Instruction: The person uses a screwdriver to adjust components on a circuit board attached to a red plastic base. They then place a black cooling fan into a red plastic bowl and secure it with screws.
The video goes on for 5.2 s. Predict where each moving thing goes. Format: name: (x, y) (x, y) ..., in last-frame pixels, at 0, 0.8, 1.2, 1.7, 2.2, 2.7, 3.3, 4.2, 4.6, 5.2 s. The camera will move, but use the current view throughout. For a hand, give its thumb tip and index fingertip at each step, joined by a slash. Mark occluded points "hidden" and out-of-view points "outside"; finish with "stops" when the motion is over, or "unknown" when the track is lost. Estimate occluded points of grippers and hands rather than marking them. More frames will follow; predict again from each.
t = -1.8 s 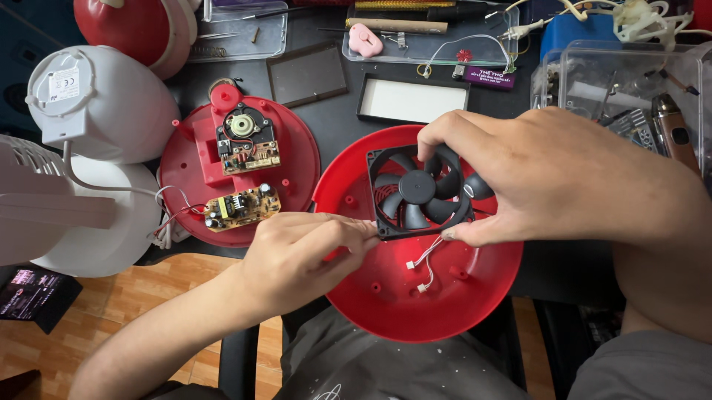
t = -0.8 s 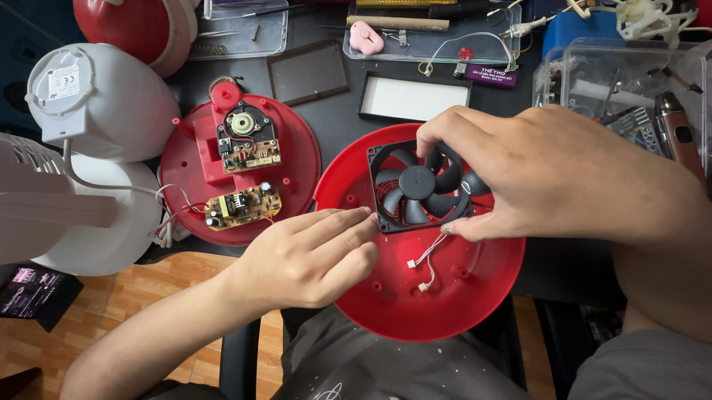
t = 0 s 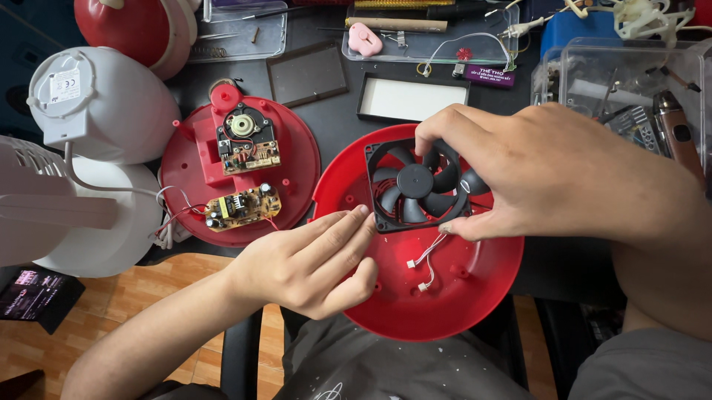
black cooling fan: (416, 183) (393, 192) (393, 196) (393, 196) (394, 196) (395, 196) (395, 196) (395, 193) (383, 192) (380, 192)
black-handled screwdriver: (475, 181) (536, 135) (531, 138) (527, 137) (523, 138) (522, 139) (519, 143) (455, 205) (389, 210) (381, 208)
left hand: (370, 268)/(360, 263) (346, 215)/(358, 207) (366, 229)/(367, 193) (373, 233)/(370, 184) (374, 233)/(367, 187) (374, 234)/(369, 187) (378, 237)/(367, 185) (359, 195)/(368, 206) (360, 189)/(359, 205) (360, 188)/(362, 205)
right hand: (451, 226)/(432, 158) (418, 226)/(404, 175) (414, 224)/(407, 184) (415, 224)/(407, 184) (417, 225)/(411, 182) (420, 228)/(409, 180) (422, 228)/(407, 178) (430, 226)/(424, 200) (393, 219)/(384, 210) (382, 216)/(376, 210)

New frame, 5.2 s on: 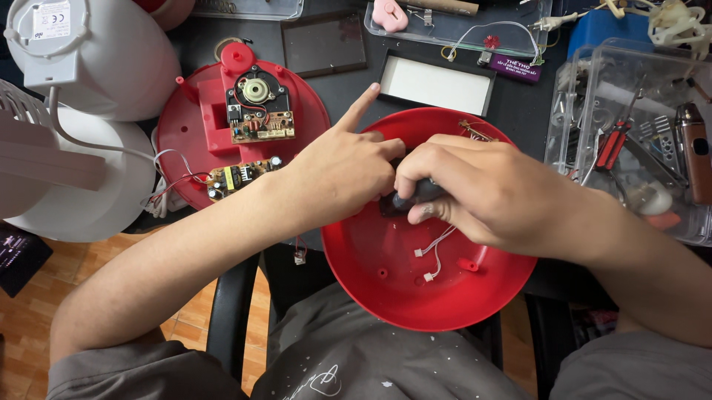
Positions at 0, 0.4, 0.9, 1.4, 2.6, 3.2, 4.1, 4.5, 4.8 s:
black cooling fan: (398, 178) (394, 183) (395, 179) (415, 164) (416, 163) (417, 155) (398, 173) (396, 188) (396, 189)
left hand: (378, 172)/(378, 190) (375, 172)/(373, 193) (372, 170)/(369, 192) (369, 169)/(365, 193) (365, 173)/(363, 200) (367, 173)/(370, 195) (368, 171)/(371, 194) (370, 170)/(374, 192) (370, 170)/(369, 195)
right hand: (413, 203)/(412, 196) (405, 205)/(406, 197) (403, 204)/(404, 204) (409, 212)/(398, 231) (419, 220)/(411, 239) (444, 204)/(414, 227) (412, 205)/(413, 210) (420, 196)/(418, 198) (419, 196)/(417, 192)

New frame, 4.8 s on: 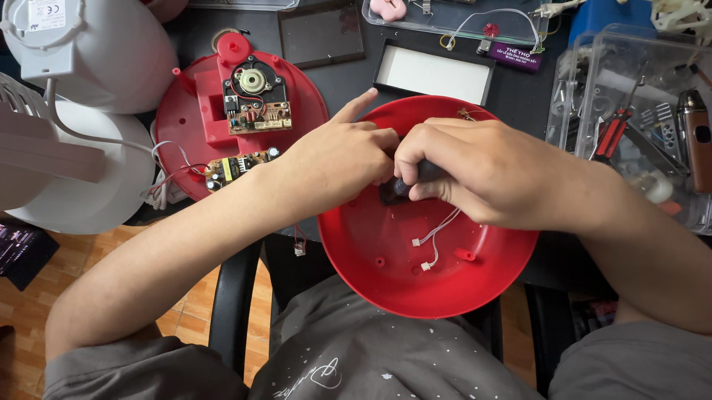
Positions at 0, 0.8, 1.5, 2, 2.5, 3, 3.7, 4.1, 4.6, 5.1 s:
black cooling fan: (394, 180) (393, 180) (392, 182) (386, 189) (385, 189) (387, 190) (386, 191) (404, 139) (408, 138) (411, 137)
black-handled screwdriver: (412, 178) (413, 183) (413, 184) (412, 187) (412, 188) (414, 189) (413, 193) (407, 196) (399, 179) (392, 195)
left hand: (368, 161)/(367, 186) (373, 165)/(370, 187) (378, 165)/(372, 184) (378, 161)/(377, 177) (378, 160)/(372, 179) (378, 161)/(373, 179) (379, 163)/(374, 179) (378, 163)/(376, 178) (388, 162)/(399, 164) (383, 163)/(388, 174)
right hand: (415, 185)/(413, 181) (415, 187)/(416, 193) (415, 185)/(412, 192) (417, 188)/(407, 195) (416, 188)/(409, 198) (410, 191)/(410, 196) (416, 191)/(409, 201) (403, 199)/(405, 203) (393, 202)/(362, 181) (407, 203)/(372, 190)

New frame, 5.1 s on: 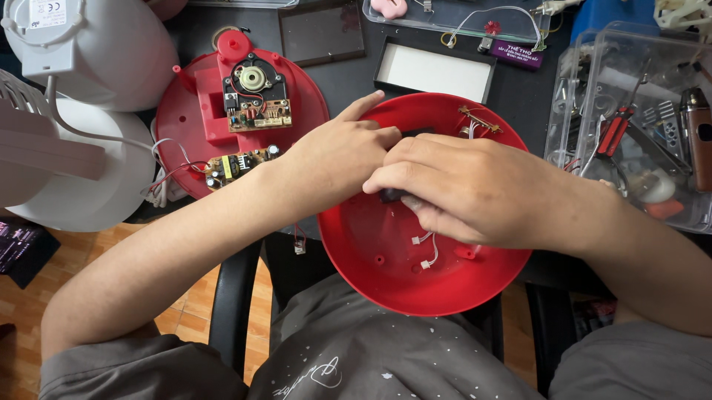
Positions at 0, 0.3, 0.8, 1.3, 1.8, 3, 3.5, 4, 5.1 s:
black cooling fan: (413, 136) (409, 135) (414, 136) (420, 137) (417, 137) hidden (395, 184) (393, 182) hidden
black-handled screwdriver: (393, 193) (392, 196) (392, 200) (397, 200) (396, 198) (402, 190) (413, 182) (415, 175) (404, 183)
left hand: (384, 161)/(389, 173) (384, 163)/(389, 173) (387, 181)/(392, 175) (389, 177)/(395, 174) (394, 177)/(404, 171) (393, 184)/(389, 180) (388, 194)/(387, 183) (385, 196)/(389, 185) (386, 190)/(383, 182)
right hand: (408, 202)/(373, 188) (386, 206)/(368, 188) (405, 206)/(374, 195) (408, 206)/(377, 200) (409, 203)/(378, 197) (412, 194)/(383, 189) (415, 183)/(393, 183) (423, 178)/(397, 177) (407, 188)/(387, 183)

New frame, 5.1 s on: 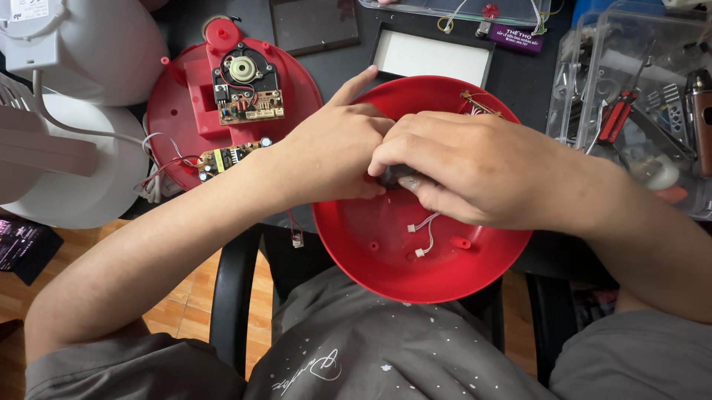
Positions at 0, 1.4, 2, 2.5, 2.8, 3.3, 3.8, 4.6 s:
left hand: (381, 182)/(378, 174) (395, 167)/(384, 166) (384, 154)/(371, 163) (388, 161)/(379, 159) (386, 160)/(378, 160) (391, 165)/(380, 161) (391, 159)/(379, 161) (391, 164)/(385, 158)
right hand: (399, 179)/(379, 175) (395, 185)/(354, 176) (386, 192)/(355, 184) (392, 186)/(356, 179) stops

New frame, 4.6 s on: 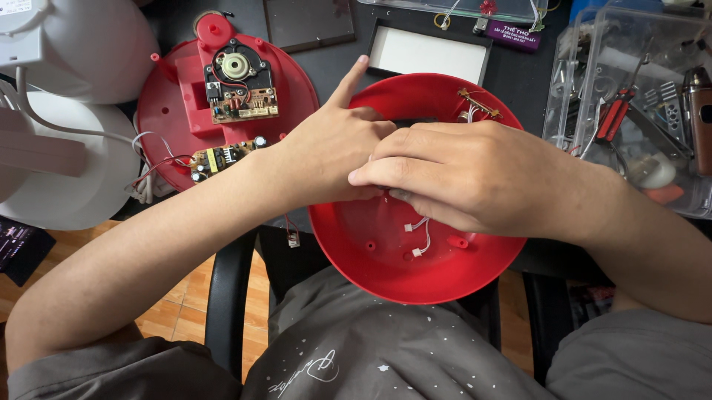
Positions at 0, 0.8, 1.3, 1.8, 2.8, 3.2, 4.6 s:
black cooling fan: (409, 123) (411, 137) (423, 139) (423, 139) (423, 131) (426, 127) hidden
black-handled screwdriver: hidden (397, 153) (394, 163) (380, 162) (375, 166) (375, 156) (372, 145)
left hand: (389, 163)/(383, 157) (365, 163)/(362, 168) (398, 126)/(379, 154) (400, 130)/(393, 158) (399, 123)/(387, 149) (403, 125)/(389, 145) (408, 126)/(402, 140)
right hand: (395, 185)/(358, 177) (409, 159)/(367, 163) (404, 170)/(364, 173) (384, 170)/(346, 171) (378, 177)/(352, 179) (377, 181)/(355, 171) (380, 176)/(355, 163)

